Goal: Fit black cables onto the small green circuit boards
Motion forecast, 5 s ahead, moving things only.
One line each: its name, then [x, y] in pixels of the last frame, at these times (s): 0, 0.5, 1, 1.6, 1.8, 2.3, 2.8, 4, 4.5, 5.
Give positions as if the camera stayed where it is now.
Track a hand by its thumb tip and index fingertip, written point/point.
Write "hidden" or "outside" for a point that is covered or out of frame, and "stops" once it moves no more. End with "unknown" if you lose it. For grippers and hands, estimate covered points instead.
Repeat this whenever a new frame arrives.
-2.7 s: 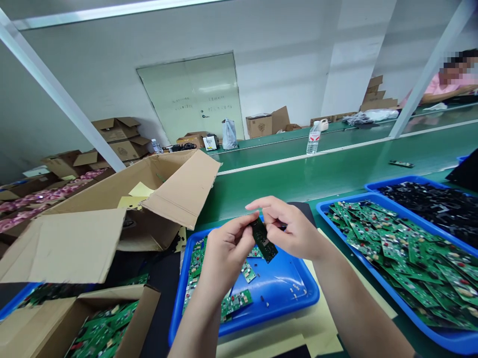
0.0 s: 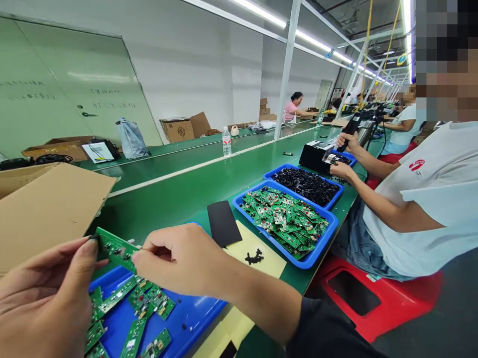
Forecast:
small green circuit board: [117, 250] [208, 209] hidden hidden hidden hidden hidden hidden hidden hidden
small green circuit board: hidden hidden hidden hidden [168, 290] [122, 289] [119, 267] [101, 269] [87, 270] [98, 260]
thin black cable strip: hidden hidden hidden hidden hidden hidden hidden [131, 253] [139, 247] [138, 245]
right hand: [135, 265]/[157, 275] [215, 220]/[219, 231] [282, 222]/[286, 219] [173, 298]/[175, 286] [168, 296]/[170, 285] [137, 292]/[157, 291] [145, 257]/[153, 264] [157, 244]/[122, 240] [155, 241]/[134, 221] [135, 246]/[139, 251]

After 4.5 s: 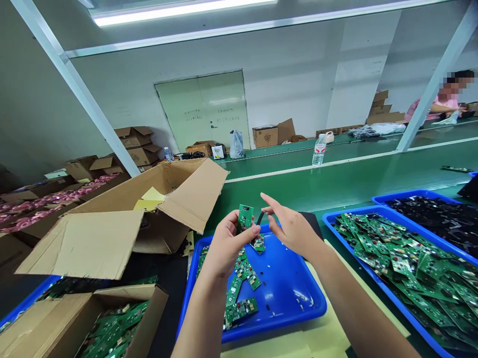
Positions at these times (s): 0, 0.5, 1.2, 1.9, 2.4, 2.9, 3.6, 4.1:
small green circuit board: [245, 219] [249, 216] [257, 228] [261, 233] [261, 232] [261, 231] [265, 230] [257, 225]
thin black cable strip: [260, 218] [264, 216] [264, 224] [265, 226] [265, 225] [265, 225] [268, 225] [266, 203]
left hand: [265, 227]/[253, 223] [258, 216]/[256, 215] [266, 227]/[265, 234] [262, 230]/[265, 240] [264, 228]/[264, 242] [264, 226]/[263, 242] [265, 227]/[260, 245] [257, 218]/[260, 238]
right hand: [270, 218]/[258, 198] [264, 216]/[263, 220] [271, 228]/[270, 236] [272, 231]/[273, 240] [272, 229]/[273, 241] [271, 229]/[273, 240] [273, 220]/[273, 229] [295, 210]/[290, 208]

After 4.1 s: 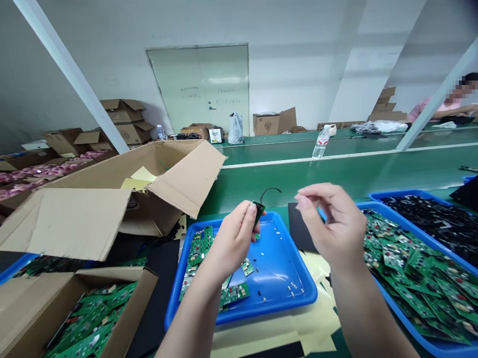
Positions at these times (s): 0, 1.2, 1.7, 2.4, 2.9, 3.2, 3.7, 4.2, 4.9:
small green circuit board: [257, 214] [266, 214] [268, 224] [271, 229] [262, 222] [267, 222] [271, 221] [275, 231] [279, 235]
thin black cable strip: [269, 190] [285, 201] [282, 238] [286, 242] [269, 227] [278, 240] [276, 220] [286, 212] [283, 212]
left hand: [257, 206]/[259, 227] [274, 224]/[265, 212] [261, 217]/[265, 211] [268, 227]/[267, 220] [273, 233]/[255, 218] [278, 237]/[265, 221] [290, 244]/[270, 220] [286, 244]/[270, 226] [285, 247]/[280, 233]
right hand: [302, 200]/[297, 197] [279, 218]/[276, 223] [276, 228]/[268, 216] [273, 232]/[266, 210] [277, 226]/[271, 219] [274, 225]/[272, 231] [285, 216]/[280, 221] [288, 215]/[283, 204] [298, 209]/[287, 214]

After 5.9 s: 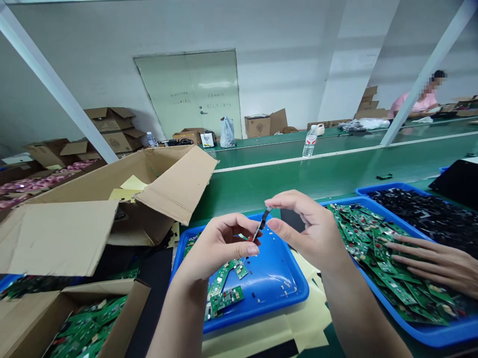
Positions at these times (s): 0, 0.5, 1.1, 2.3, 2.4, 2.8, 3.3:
small green circuit board: [258, 232] [257, 225] [253, 220] [260, 233] stops
left hand: [262, 254]/[257, 238] [266, 243]/[258, 226] [257, 229]/[251, 213] [275, 241]/[261, 231] [277, 243]/[261, 232] [267, 234]/[255, 227] [269, 232]/[255, 226]
right hand: [268, 220]/[267, 209] [269, 222]/[264, 224] [267, 224]/[264, 231] [268, 218]/[272, 229] [267, 219]/[272, 229] [266, 210]/[273, 222] [262, 218]/[260, 221]

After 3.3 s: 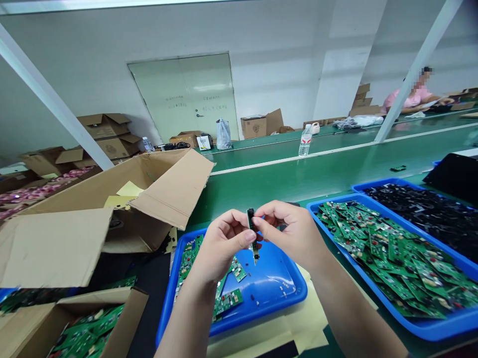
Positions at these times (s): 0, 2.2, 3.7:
left hand: [261, 235]/[248, 229] outside outside

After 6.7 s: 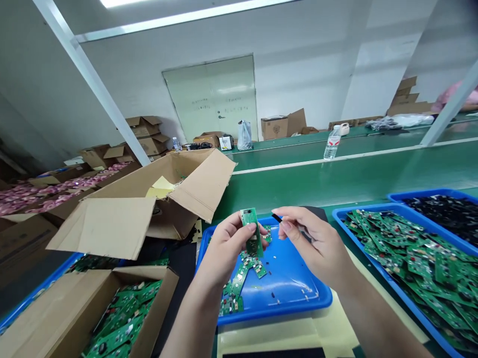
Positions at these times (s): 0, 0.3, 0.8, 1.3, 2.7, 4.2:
thin black cable strip: [291, 226] [297, 225] [287, 233] [286, 233] [309, 267] [302, 251]
small green circuit board: [252, 231] [254, 235] [265, 240] [267, 241] [271, 243] [277, 231]
left hand: [261, 225]/[260, 226] [266, 230]/[268, 230] [271, 232]/[278, 239] [272, 227]/[278, 243] [278, 228]/[279, 247] [275, 236]/[283, 225]
right hand: [286, 226]/[273, 218] [288, 225]/[274, 208] [280, 232]/[264, 202] [280, 231]/[263, 205] [288, 233]/[278, 222] [316, 202]/[308, 200]

